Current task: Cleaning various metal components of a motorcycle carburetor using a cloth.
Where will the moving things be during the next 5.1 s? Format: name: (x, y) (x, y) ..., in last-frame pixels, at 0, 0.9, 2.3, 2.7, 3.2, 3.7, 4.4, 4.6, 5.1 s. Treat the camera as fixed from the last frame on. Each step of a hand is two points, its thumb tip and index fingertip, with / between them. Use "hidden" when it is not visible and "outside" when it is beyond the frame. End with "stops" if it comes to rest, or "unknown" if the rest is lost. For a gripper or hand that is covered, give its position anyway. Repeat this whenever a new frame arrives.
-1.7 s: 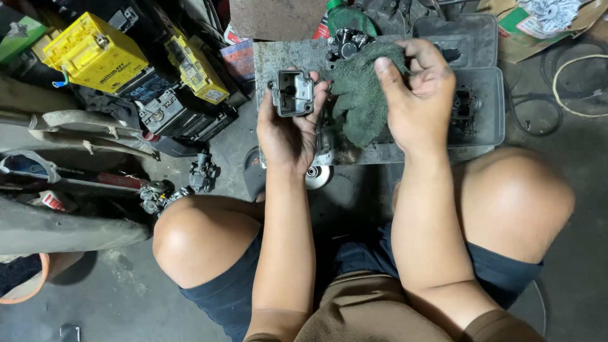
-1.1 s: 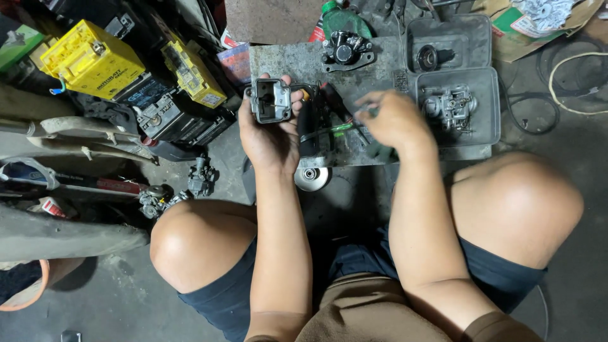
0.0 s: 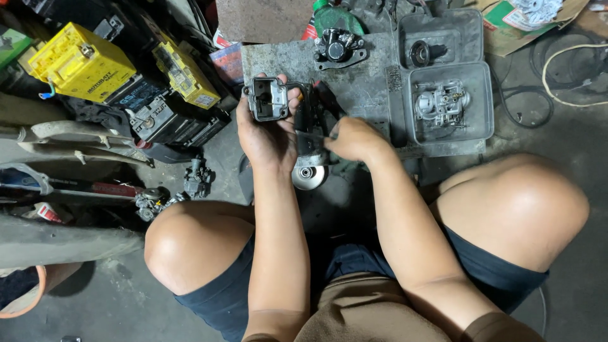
metal carburetor float bowl: (269, 99) (281, 103) (299, 91) (319, 90) (319, 91) (310, 93) (316, 89) (317, 92) (310, 91)
dark green cloth: (350, 160) (350, 160) (350, 114) (352, 99) (337, 107) (329, 106) (341, 105) (334, 107) (337, 125)
thin green-handled tool: (315, 136) (330, 152) stops
left hand: (242, 94)/(262, 76) (235, 95)/(274, 77) (259, 74)/(286, 58) (294, 83)/(322, 64) (292, 84)/(311, 65) (277, 90)/(298, 70) (293, 80)/(317, 60) (289, 84)/(316, 65) (279, 87)/(301, 67)
right hand: (326, 142)/(335, 137) (355, 111)/(366, 92) (356, 96)/(357, 89) (342, 94)/(346, 78) (336, 113)/(323, 89) (332, 129)/(311, 112) (345, 102)/(325, 83) (334, 119)/(321, 97) (342, 129)/(323, 112)

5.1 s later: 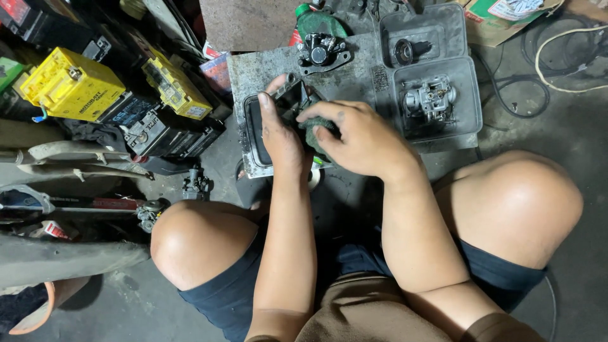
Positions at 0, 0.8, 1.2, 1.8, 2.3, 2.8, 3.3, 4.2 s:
metal carburetor float bowl: (291, 99) (291, 99) (288, 105) (290, 102) (280, 112) (281, 110) (285, 116) (280, 117)
dark green cloth: (319, 130) (310, 119) (310, 126) (339, 112) (334, 117) (331, 118) (328, 129) (298, 134)
left hand: (258, 97)/(280, 76) (256, 99)/(279, 76) (247, 106)/(284, 83) (266, 109)/(283, 75) (231, 108)/(267, 80) (253, 111)/(283, 88) (249, 100)/(289, 98) (259, 110)/(283, 106)
right hand: (321, 134)/(303, 118) (314, 138)/(300, 121) (312, 140)/(295, 125) (332, 104)/(333, 81) (324, 110)/(318, 91) (321, 111)/(317, 93) (317, 122)/(306, 107) (298, 144)/(286, 133)

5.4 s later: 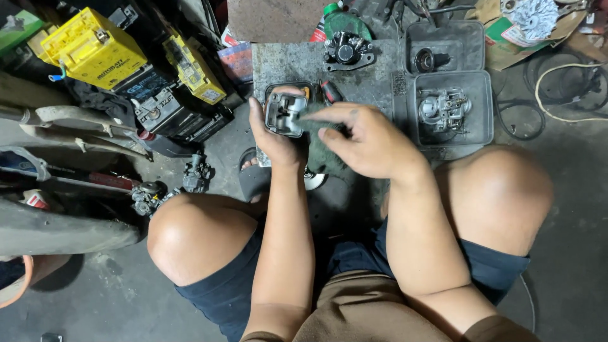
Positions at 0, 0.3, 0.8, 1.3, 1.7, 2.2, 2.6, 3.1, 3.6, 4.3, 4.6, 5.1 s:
metal carburetor float bowl: (286, 113) (298, 109) (304, 108) (313, 101) (313, 108) (298, 103) (300, 107) (305, 107) (298, 106) (293, 104) (291, 105) (289, 101)
dark green cloth: (326, 143) (316, 130) (332, 145) (347, 123) (323, 123) (324, 129) (312, 131) (318, 126) (314, 124) (307, 126) stops
left hand: (248, 98)/(296, 91) (262, 94)/(303, 87) (268, 96)/(312, 86) (282, 103)/(305, 72) (276, 89)/(300, 96) (259, 90)/(285, 76) (259, 91)/(284, 98) (267, 90)/(282, 93) (275, 103)/(279, 86) (259, 95)/(270, 85) (254, 97)/(265, 88) (244, 100)/(260, 89)
right hand: (324, 134)/(310, 121) (317, 139)/(300, 122) (330, 134)/(309, 123) (345, 130)/(331, 110) (328, 138)/(313, 122) (329, 140)/(303, 108) (320, 151)/(301, 131) (322, 139)/(306, 109) (313, 141)/(306, 102) (307, 140)/(294, 108) (303, 142)/(293, 113) (305, 137)/(302, 102)

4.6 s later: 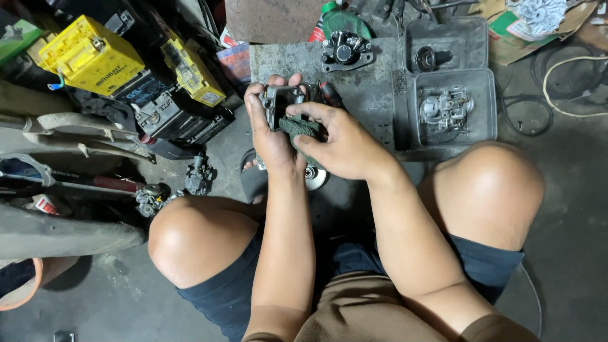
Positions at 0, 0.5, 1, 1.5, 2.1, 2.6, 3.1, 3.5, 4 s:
metal carburetor float bowl: (286, 105) (283, 102) (282, 110) (291, 111) (288, 106) (283, 106) (291, 100) (296, 101) (306, 103)
dark green cloth: (300, 130) (303, 126) (301, 129) (313, 122) (308, 119) (318, 122) (317, 109) (319, 122) (323, 132)
left hand: (248, 98)/(259, 89) (238, 102)/(254, 91) (232, 106)/(268, 93) (265, 104)/(281, 91) (252, 94)/(280, 93) (243, 96)/(271, 97) (259, 86)/(284, 82) (267, 80)/(286, 88) (285, 76)/(301, 86)
right hand: (298, 144)/(287, 114) (299, 138)/(296, 103) (297, 140)/(286, 118) (302, 126)/(300, 112) (302, 129)/(297, 107) (314, 129)/(302, 111) (318, 120)/(301, 94) (328, 128)/(307, 111) (327, 131)/(308, 114)

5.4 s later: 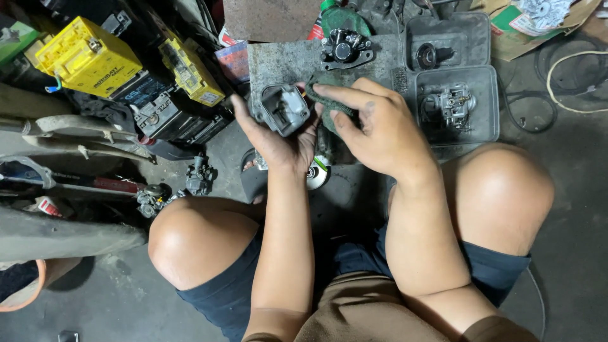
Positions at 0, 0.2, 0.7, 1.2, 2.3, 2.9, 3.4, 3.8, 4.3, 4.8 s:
metal carburetor float bowl: (284, 108) (283, 107) (284, 108) (289, 112) (291, 111) (287, 109) (283, 108) (287, 118) (299, 119) (295, 115)
dark green cloth: (334, 100) (320, 110) (319, 110) (306, 119) (311, 112) (321, 123) (333, 115) (309, 116) (317, 125) (315, 119)
left hand: (228, 96)/(277, 86) (247, 89)/(280, 80) (240, 95)/(276, 82) (265, 90)/(290, 82) (266, 88)/(292, 82) (249, 91)/(284, 83) (239, 94)/(279, 78) (241, 97)/(292, 99) (273, 84)/(305, 101) (260, 79)/(289, 90)
right hand: (337, 116)/(318, 93) (329, 126)/(307, 105) (327, 125)/(304, 103) (315, 143)/(292, 126) (320, 134)/(294, 115) (325, 128)/(310, 116) (335, 114)/(311, 100) (316, 140)/(299, 125) (323, 139)/(307, 129) (328, 127)/(302, 115)

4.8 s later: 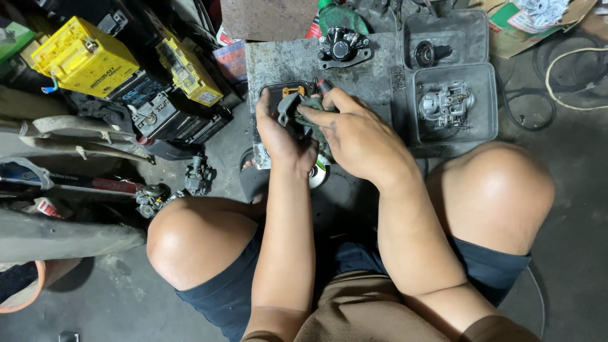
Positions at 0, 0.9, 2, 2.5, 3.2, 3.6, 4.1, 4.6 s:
metal carburetor float bowl: (294, 114) (301, 119) (311, 111) (304, 123) (288, 107) (295, 106) (303, 107) (283, 105)
dark green cloth: (313, 118) (313, 117) (330, 115) (327, 116) (344, 96) (335, 113) (323, 113) (315, 113)
left hand: (258, 79)/(288, 89) (257, 84)/(299, 100) (260, 90)/(298, 73) (290, 86)/(303, 97) (250, 88)/(273, 88) (261, 88)/(286, 75) (275, 84)/(302, 78) (244, 93)/(274, 76)
right hand: (327, 127)/(301, 114) (326, 137)/(311, 134) (319, 112)/(320, 106) (312, 113)/(310, 108) (349, 80)/(341, 65) (324, 109)/(326, 87) (315, 118)/(302, 109) (311, 122)/(302, 109)

